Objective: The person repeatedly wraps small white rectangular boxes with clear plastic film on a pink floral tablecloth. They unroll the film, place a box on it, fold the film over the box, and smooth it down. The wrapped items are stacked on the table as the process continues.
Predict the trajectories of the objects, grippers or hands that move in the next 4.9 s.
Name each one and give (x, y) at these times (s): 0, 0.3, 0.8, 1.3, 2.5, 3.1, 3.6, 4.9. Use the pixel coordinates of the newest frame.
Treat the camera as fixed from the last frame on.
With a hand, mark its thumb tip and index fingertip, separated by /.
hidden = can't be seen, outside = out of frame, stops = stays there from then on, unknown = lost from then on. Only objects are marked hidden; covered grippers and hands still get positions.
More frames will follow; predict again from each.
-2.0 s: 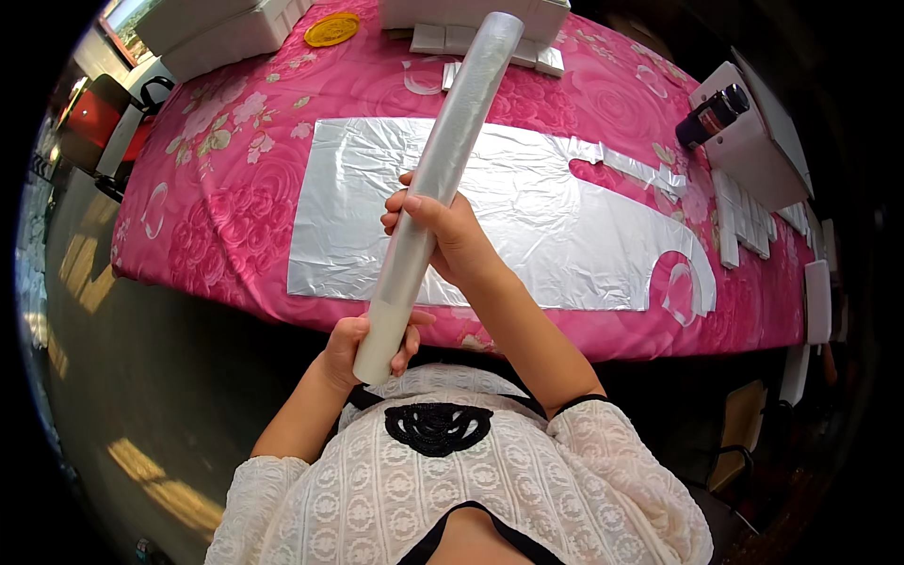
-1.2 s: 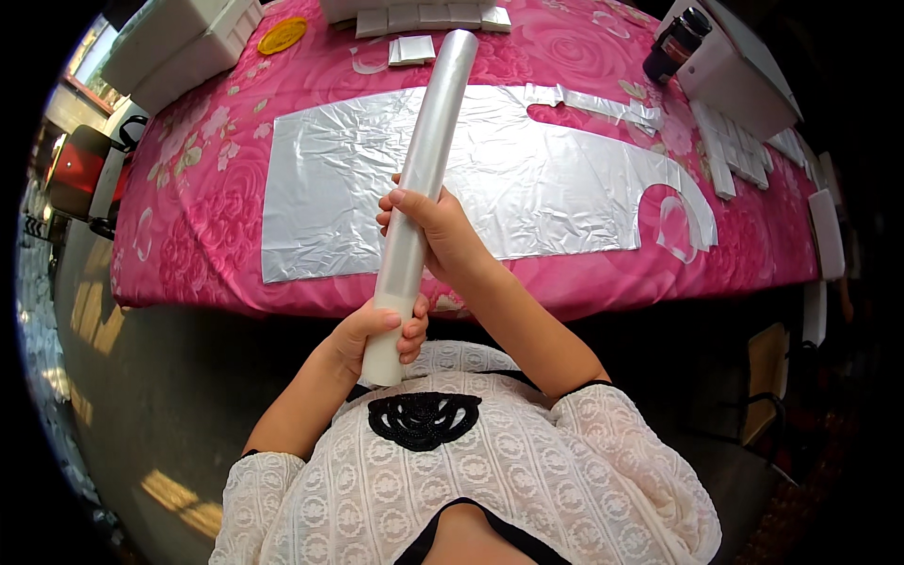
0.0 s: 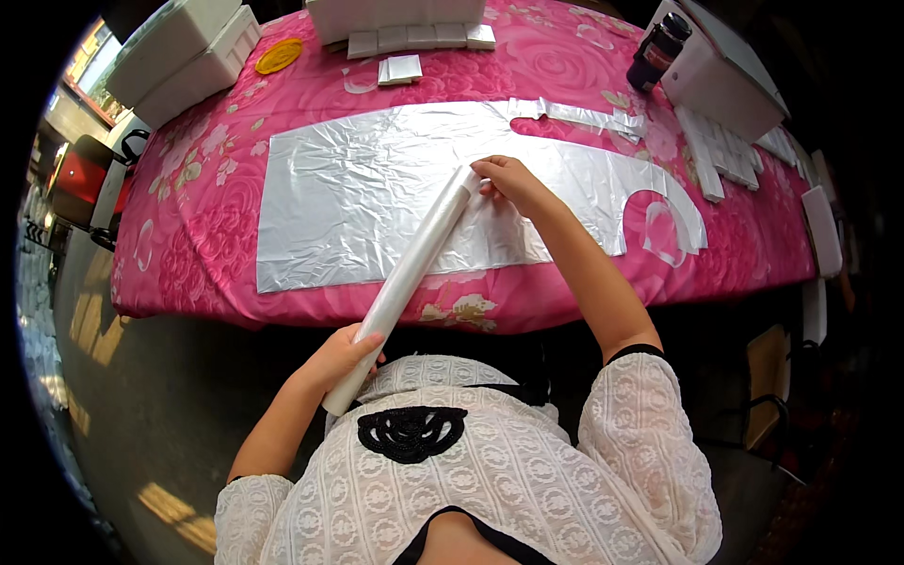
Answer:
white plastic pipe: (400, 287) (398, 290) (355, 344) (431, 221) (485, 210) (432, 145) stops
thin white plastic apron: (417, 257) (416, 259) (515, 193) (439, 204) (437, 237) (431, 231) (432, 233) (427, 213)
left hand: (382, 335)/(382, 343) (380, 338)/(379, 334) (306, 394)/(317, 379) (407, 264)/(415, 229) (427, 335)/(449, 280) (436, 329)/(459, 299) (426, 319)/(442, 292) (435, 277)/(429, 235)
right hand: (473, 166)/(470, 172) (462, 175)/(464, 180) (575, 133)/(576, 141) (476, 136)/(477, 139) (514, 228)/(504, 198) (456, 148)/(441, 126) (456, 281)/(429, 260) (440, 237)/(429, 209)

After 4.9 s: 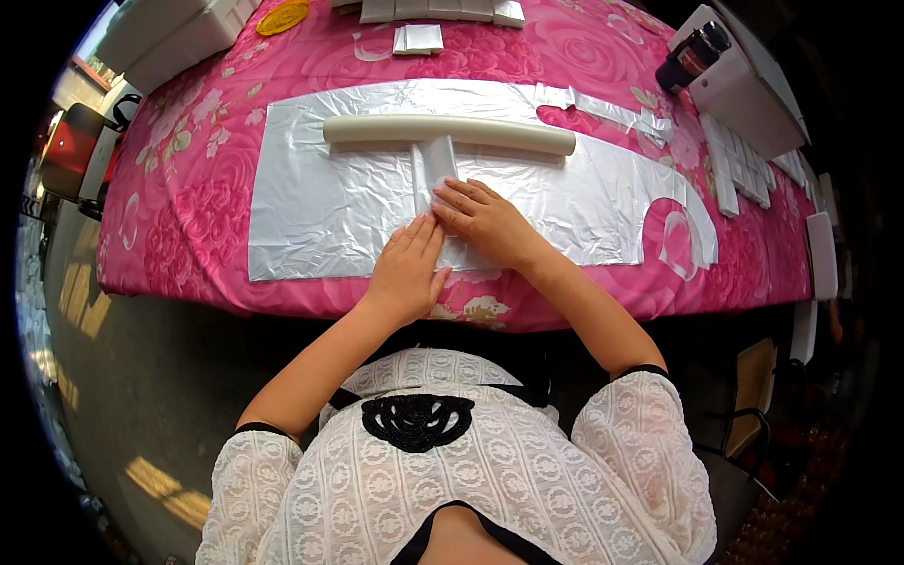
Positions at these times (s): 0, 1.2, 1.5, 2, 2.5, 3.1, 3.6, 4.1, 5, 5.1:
white plastic pipe: (451, 130) (451, 130) (451, 130) (451, 130) (451, 130) (451, 130) (451, 130) (451, 130) (458, 195) (457, 215)
thin white plastic apron: (439, 201) (433, 210) (435, 211) (449, 218) (435, 215) (357, 317) (421, 57) (456, 52) (444, 39) (444, 39)
left hand: (442, 270)/(439, 225) (419, 227)/(395, 188) (411, 214)/(383, 174) (466, 248)/(435, 183) (438, 258)/(410, 201) (370, 331)/(375, 331) (346, 307)/(342, 275) (348, 297)/(344, 263) (437, 268)/(434, 214) (462, 260)/(454, 198)
right hand: (451, 227)/(442, 197) (454, 213)/(460, 220) (455, 207)/(463, 228) (453, 210)/(462, 226) (454, 218)/(456, 189) (352, 337)/(339, 292) (434, 58)/(433, 59) (456, 58)/(475, 62) (483, 239)/(489, 221) (484, 250)/(485, 221)

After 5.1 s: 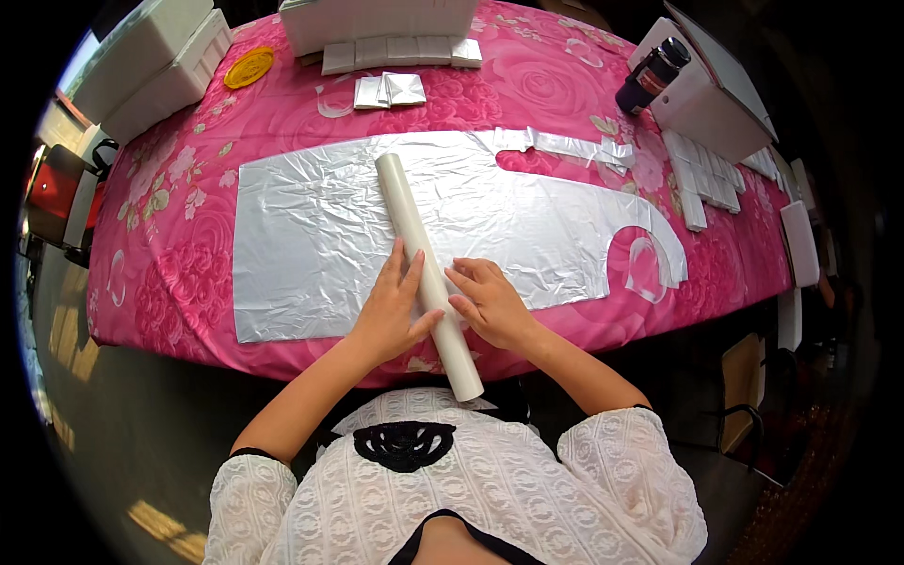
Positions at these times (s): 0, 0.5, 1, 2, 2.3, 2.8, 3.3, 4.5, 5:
white plastic pipe: (425, 273) (462, 272) (470, 270) (497, 262) (497, 262) (497, 262) (497, 262) (480, 259) (491, 262)
thin white plastic apron: (438, 222) (452, 219) (462, 220) (458, 210) (446, 224) (436, 227) (433, 228) (380, 238) (385, 237)
left hand: (434, 312)/(422, 254) (472, 306)/(461, 248) (482, 304)/(474, 250) (494, 223)/(507, 231) (316, 239)/(323, 242) (234, 262)/(235, 258) (371, 274)/(371, 250) (242, 238)/(238, 224) (466, 274)/(460, 232)
right hand: (454, 301)/(454, 272) (646, 222)/(653, 213) (647, 221)/(655, 210) (474, 266)/(484, 245) (579, 221)/(584, 205) (661, 231)/(663, 233) (577, 234)/(584, 232) (485, 355)/(500, 356) (494, 357)/(506, 360)

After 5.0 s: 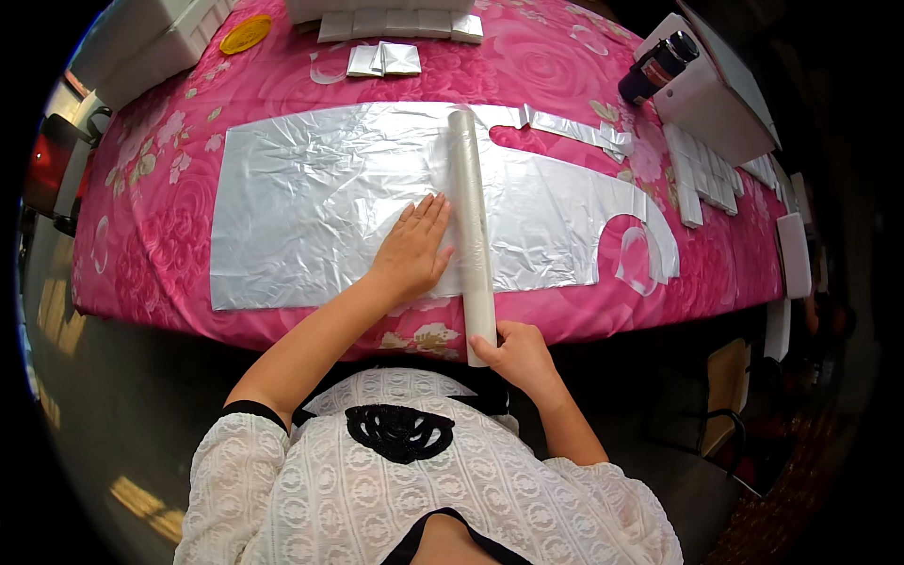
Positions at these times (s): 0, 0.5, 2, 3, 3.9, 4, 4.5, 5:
white plastic pipe: (475, 234) (463, 235) (285, 173) (352, 206) (334, 296) (334, 296) (324, 341) (374, 254)
thin white plastic apron: (367, 206) (360, 198) (300, 134) (371, 164) (350, 263) (350, 261) (434, 207) (406, 216)
left hand: (449, 248)/(445, 204) (436, 276)/(429, 216) (325, 334)/(319, 316) (320, 300)/(353, 304) (313, 364)/(327, 374) (315, 365)/(327, 374) (295, 407)/(301, 403) (295, 304)/(292, 275)
right hand: (474, 338)/(486, 341) (474, 284)/(475, 222) (260, 173)/(286, 155) (322, 209)/(340, 195) (403, 164)/(400, 173) (393, 175)/(394, 187) (499, 132)/(501, 142) (448, 121)/(450, 129)

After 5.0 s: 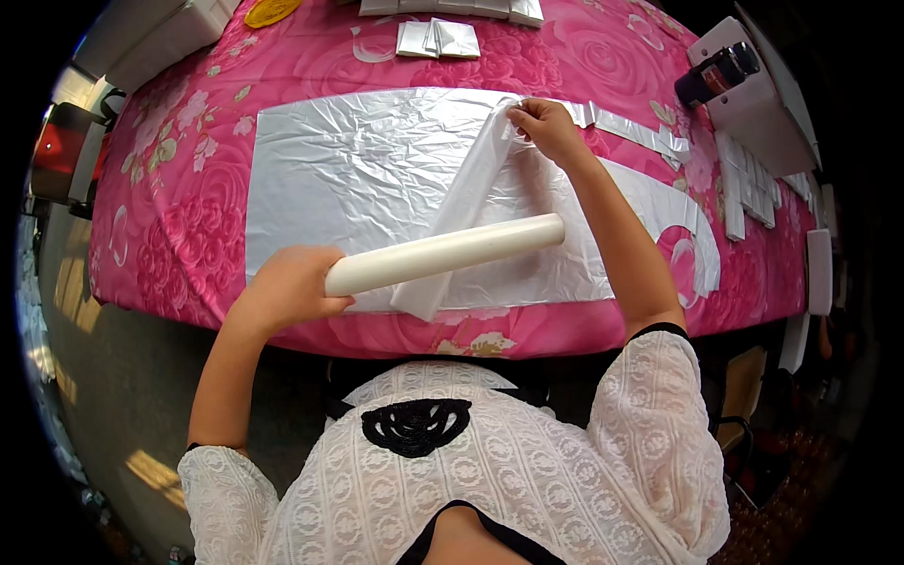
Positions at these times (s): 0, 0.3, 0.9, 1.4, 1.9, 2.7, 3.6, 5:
white plastic pipe: (431, 256) (441, 227) (448, 244) (606, 175) (461, 211) (458, 136) stops
thin white plastic apron: (459, 209) (455, 197) (452, 209) (449, 220) (445, 244) (447, 247) (446, 215) (432, 221)
left hand: (344, 308)/(340, 276) (431, 314)/(441, 254) (457, 367)/(458, 295) (445, 355)/(459, 287) (455, 349)/(477, 319) (432, 319)/(449, 282) (451, 303)/(447, 248) (418, 230)/(394, 200)
right hand: (508, 112)/(509, 120) (485, 109)/(488, 117) (461, 255)/(450, 225) (612, 208)/(620, 183) (475, 217)/(454, 189) (475, 291)/(454, 270) (463, 247)/(471, 205) (452, 222)/(464, 234)

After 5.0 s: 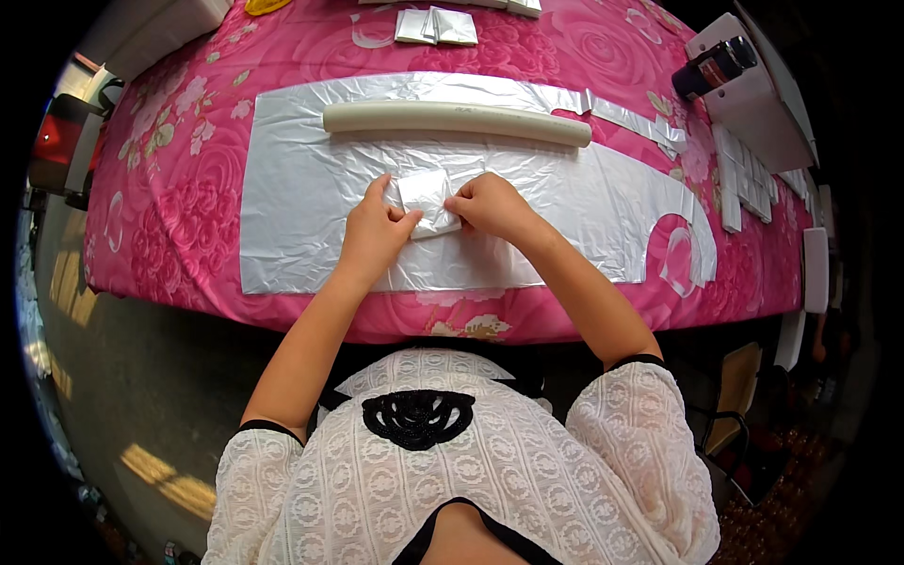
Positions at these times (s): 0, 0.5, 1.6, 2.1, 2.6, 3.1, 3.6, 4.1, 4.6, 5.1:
thin white plastic apron: (428, 203) (444, 205) (338, 340) (463, 38) (450, 43) hidden hidden hidden hidden hidden
stack of folded white aprons: (417, 27) (417, 27) (417, 27) (417, 27) (424, 38) (426, 133) (429, 181) (329, 11) (345, 7) (354, 1)
left hand: (415, 212)/(391, 182) (458, 244)/(434, 175) (352, 343)/(358, 339) (359, 103)/(354, 85) (436, 33)/(412, 36) (446, 147)/(421, 113) (432, 204)/(409, 160) (328, 8)/(329, 7) (342, 0)/(314, 2) outside
right hand: (448, 205)/(460, 218) (449, 205)/(461, 219) (336, 353)/(317, 315) (466, 45)/(469, 48) (450, 47)/(476, 46) (419, 156)/(433, 88) (430, 210)/(429, 177) (417, 220)/(418, 178) (421, 226)/(418, 187) (420, 224)/(417, 186)

